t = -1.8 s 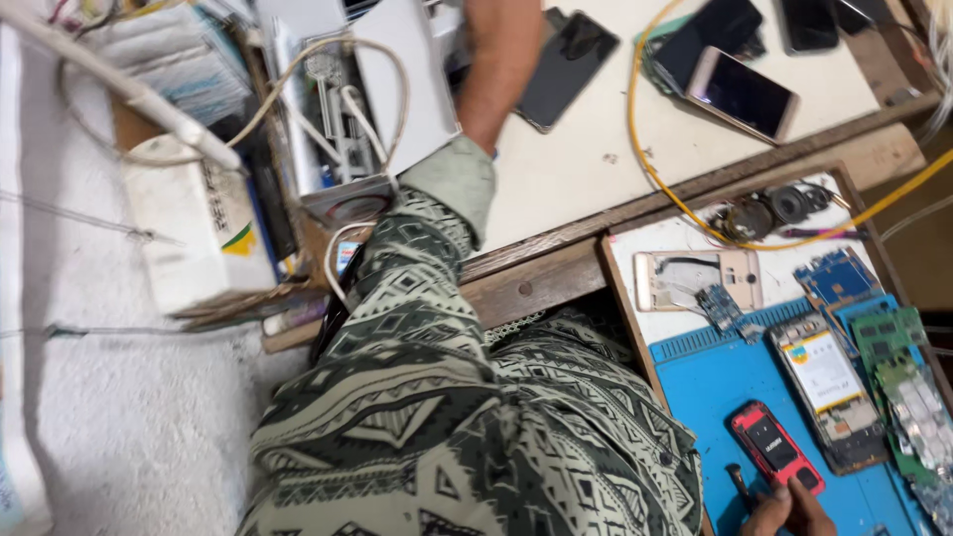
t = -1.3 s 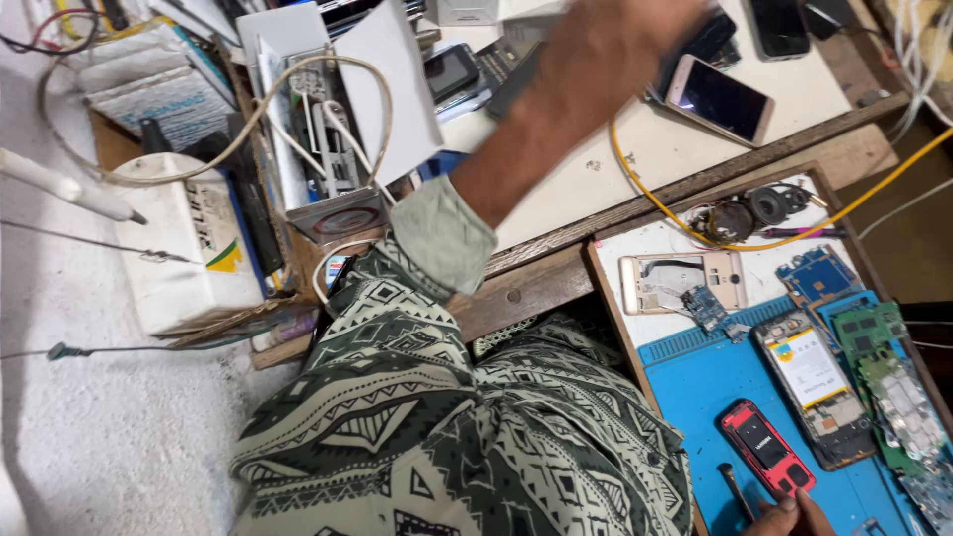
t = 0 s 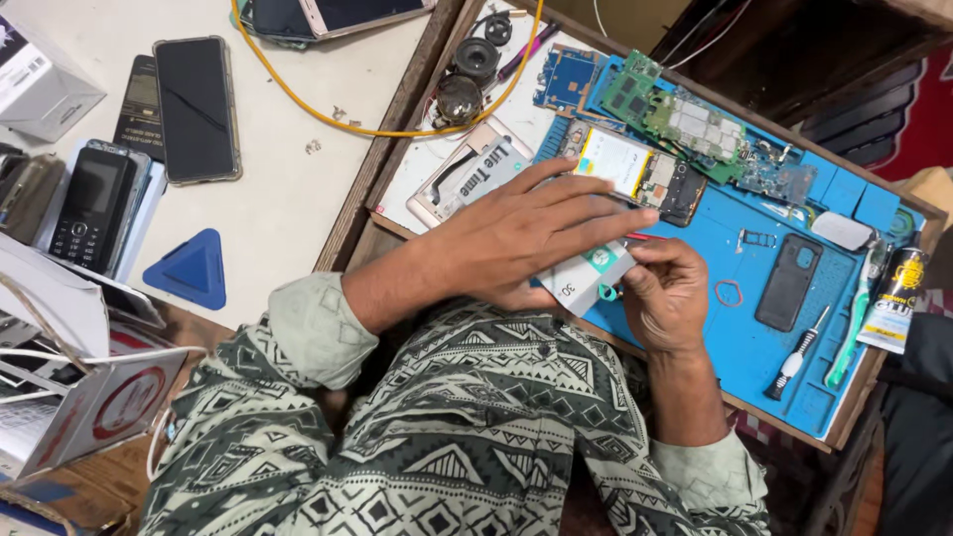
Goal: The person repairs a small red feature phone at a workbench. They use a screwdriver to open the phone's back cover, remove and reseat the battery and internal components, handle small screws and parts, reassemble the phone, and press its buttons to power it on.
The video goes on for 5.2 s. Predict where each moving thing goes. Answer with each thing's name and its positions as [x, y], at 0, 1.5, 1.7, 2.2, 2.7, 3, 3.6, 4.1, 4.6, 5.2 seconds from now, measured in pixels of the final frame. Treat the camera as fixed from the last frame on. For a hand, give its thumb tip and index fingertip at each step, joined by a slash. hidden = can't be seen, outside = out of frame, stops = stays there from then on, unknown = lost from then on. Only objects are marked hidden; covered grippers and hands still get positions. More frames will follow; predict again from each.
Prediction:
Life Time data cable box: [543, 231] [525, 247] [525, 255] [481, 211] [62, 157] [92, 124] [110, 145] stops
small white sticker: hidden hidden hidden [707, 246] [746, 282] [718, 265] [715, 249] [688, 261] stops
left hand: [556, 302]/[647, 216] [560, 310]/[609, 233] [572, 321]/[602, 233] [529, 273]/[558, 185] [153, 108]/[79, 16] [210, 86]/outside [708, 273]/[722, 244] [683, 259]/[685, 256] [674, 258]/[676, 265] [674, 256]/[680, 258]
right hand: [634, 272]/[640, 257] [613, 263]/[620, 254] [617, 261]/[625, 262] [738, 226]/[736, 233] [743, 282]/[769, 274] [724, 278]/[732, 261] [710, 255]/[720, 253] [689, 266]/[701, 261] [696, 268]/[699, 259] [685, 272]/[695, 254]

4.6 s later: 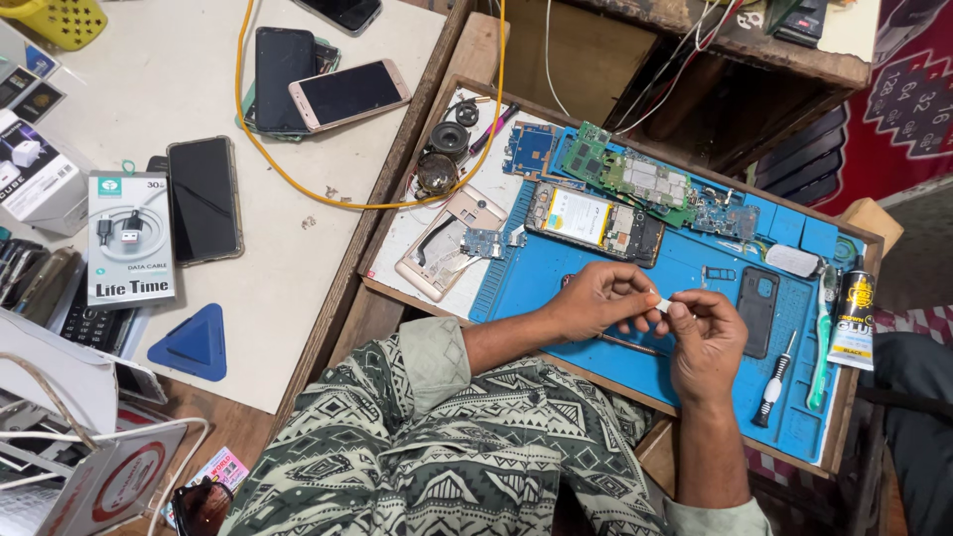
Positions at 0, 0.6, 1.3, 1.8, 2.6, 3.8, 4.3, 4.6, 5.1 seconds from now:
small white sticker: [664, 305] [661, 303] [662, 298] [661, 298] [664, 304] [644, 274] [571, 184] [587, 218] [569, 211]
left hand: [652, 300]/[656, 305] [653, 297]/[659, 299] [654, 295]/[660, 296] [653, 301]/[656, 302] [649, 306]/[657, 303] [630, 275]/[635, 274] [554, 186]/[553, 185] [576, 213]/[576, 210] [559, 205]/[571, 201]
right hand: [674, 307]/[676, 298] [664, 311]/[671, 294] [662, 305]/[670, 290] [663, 304]/[664, 296] [674, 300]/[671, 296] [690, 298]/[696, 290] [687, 301]/[693, 296] [687, 298]/[697, 295] [685, 302]/[690, 302]

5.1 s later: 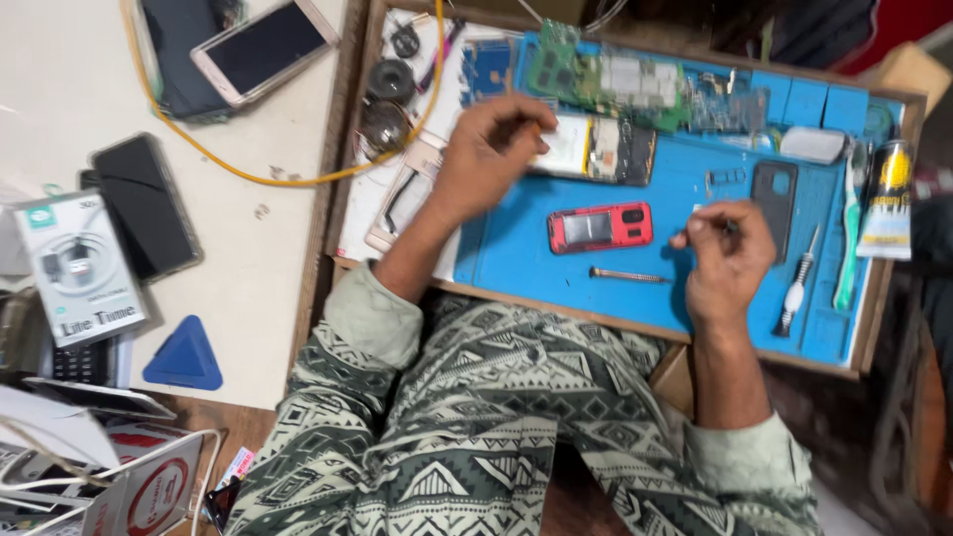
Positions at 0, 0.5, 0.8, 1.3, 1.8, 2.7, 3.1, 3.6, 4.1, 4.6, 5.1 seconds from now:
red feature phone: [599, 228] [591, 235] [587, 238] [580, 245] [588, 236] [618, 205] [607, 202] [601, 203] [600, 200] [605, 204] [601, 210]
small white sticker: [548, 137] [657, 224] [657, 223] [685, 214] [686, 217] [680, 205] [660, 219] [664, 221] [654, 215] stops
left hand: [536, 132]/[548, 125] [637, 230]/[638, 212] [642, 239]/[641, 222] [622, 239]/[632, 186] [596, 254]/[606, 190] [658, 207]/[654, 170] [620, 162]/[641, 160] [613, 165]/[636, 170] [611, 168]/[635, 170] [619, 173]/[644, 165] [615, 175]/[642, 168]
right hand: [695, 216]/[700, 214] [663, 229]/[655, 218] [658, 218]/[663, 208] [692, 209]/[699, 199] [688, 224]/[692, 220] [692, 195]/[694, 185] [670, 208]/[670, 196] [670, 216]/[667, 206] [664, 217]/[662, 205] [662, 213]/[664, 197] [662, 216]/[665, 206]

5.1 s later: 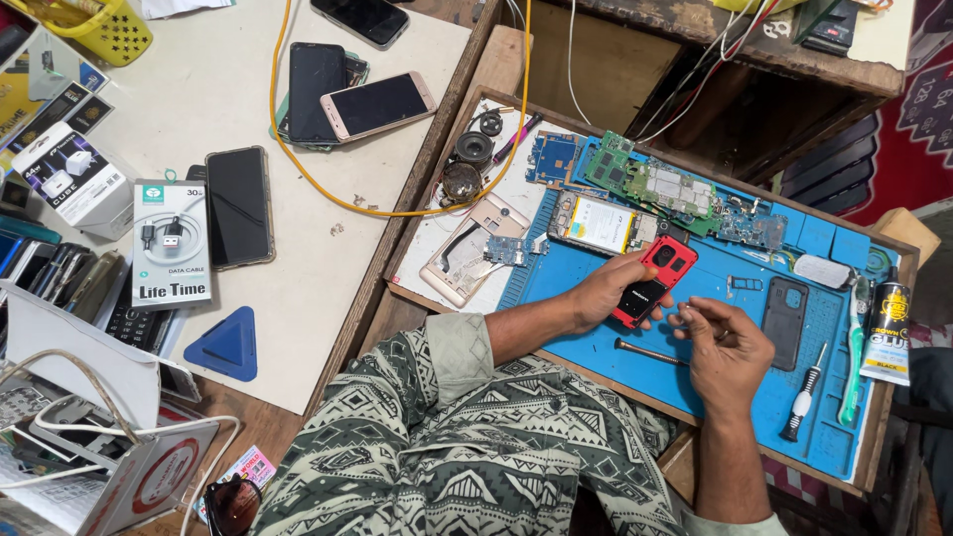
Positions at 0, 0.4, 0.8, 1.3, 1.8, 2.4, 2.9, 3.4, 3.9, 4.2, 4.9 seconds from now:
red feature phone: [652, 283] [650, 283] [650, 284] [643, 285] [647, 292] [651, 294] [651, 295] [659, 297] [662, 301] [656, 296] [646, 286]
small white sticker: [677, 310] [684, 306] [684, 308] hidden hidden hidden hidden hidden [668, 309] [663, 301] [659, 300]
left hand: [653, 265]/[675, 266] [653, 267]/[671, 271] [651, 269]/[670, 270] [642, 268]/[659, 278] [644, 284]/[664, 268] [652, 296]/[676, 284] [649, 298]/[671, 283] [660, 314]/[675, 272] [662, 319]/[681, 280] [661, 309]/[677, 271] [663, 288]/[671, 265]
right hand: [689, 310]/[693, 302] [692, 310]/[697, 296] [692, 311]/[696, 303] [710, 314]/[710, 308] [699, 308]/[703, 298] [674, 302]/[679, 287] [664, 307]/[676, 289] [673, 310]/[694, 291] [671, 313]/[696, 279] [667, 307]/[684, 280] [662, 308]/[682, 278]

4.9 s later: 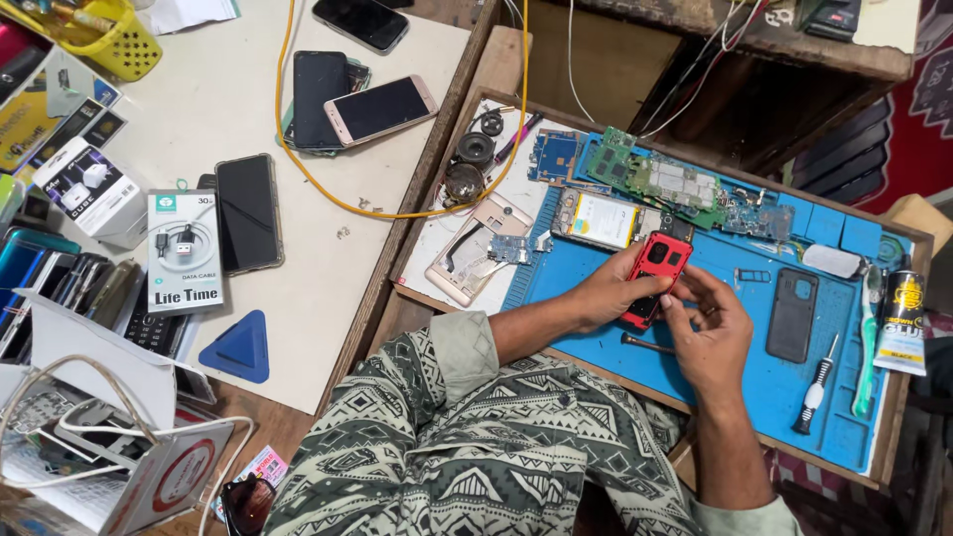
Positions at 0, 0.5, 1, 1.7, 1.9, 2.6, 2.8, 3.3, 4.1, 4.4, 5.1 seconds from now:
red feature phone: [652, 278] [654, 289] [658, 291] [672, 290] [669, 288] [632, 257] [628, 247] [634, 258] [644, 254] stops
black phone back cover: [792, 314] [792, 314] [792, 314] [792, 314] [792, 314] [792, 314] [792, 314] [794, 314] [674, 267] [676, 263] [654, 262]
small white sticker: [665, 292] [661, 291] [662, 295] hidden hidden [641, 261] [642, 252] [647, 266] hidden hidden hidden
left hand: [669, 279]/[677, 257] [665, 293]/[678, 260] [663, 298]/[679, 261] [667, 308]/[686, 257] [677, 294]/[690, 266] [644, 249]/[648, 230] [640, 237]/[644, 213] [651, 253]/[657, 217] [644, 271]/[661, 206] [654, 269]/[667, 204] [658, 259]/[658, 205]
right hand: [669, 300]/[688, 269] [673, 308]/[685, 279] [684, 305]/[685, 280] [681, 294]/[689, 277] [681, 293]/[690, 275] [712, 301]/[715, 288] [734, 315]/[741, 306] [762, 340]/[809, 324] [667, 300]/[703, 249] [637, 299]/[670, 250] [625, 304]/[659, 265]

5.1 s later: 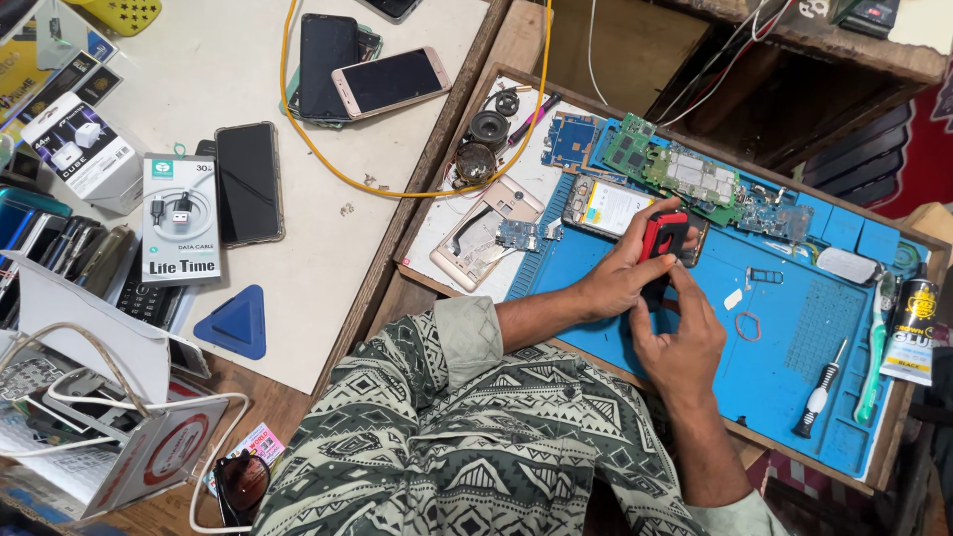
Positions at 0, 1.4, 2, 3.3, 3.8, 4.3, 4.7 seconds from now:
red feature phone: [660, 256] [661, 266] [654, 264] [679, 261] [695, 265] [702, 282] [702, 294]
black phone back cover: [669, 261] [666, 266] [654, 264] [679, 261] [695, 265] [710, 280] [711, 295]
left hand: [672, 258]/[676, 201] [673, 243]/[695, 211] [645, 215]/[690, 208] [671, 240]/[690, 197] [674, 272]/[699, 203] [683, 291]/[694, 226] [684, 282]/[702, 266]
right hand: [635, 301]/[674, 263] [629, 303]/[673, 256] [667, 295]/[659, 275] [669, 303]/[690, 270] [686, 302]/[707, 268] [692, 301]/[728, 261] [708, 308]/[697, 274]

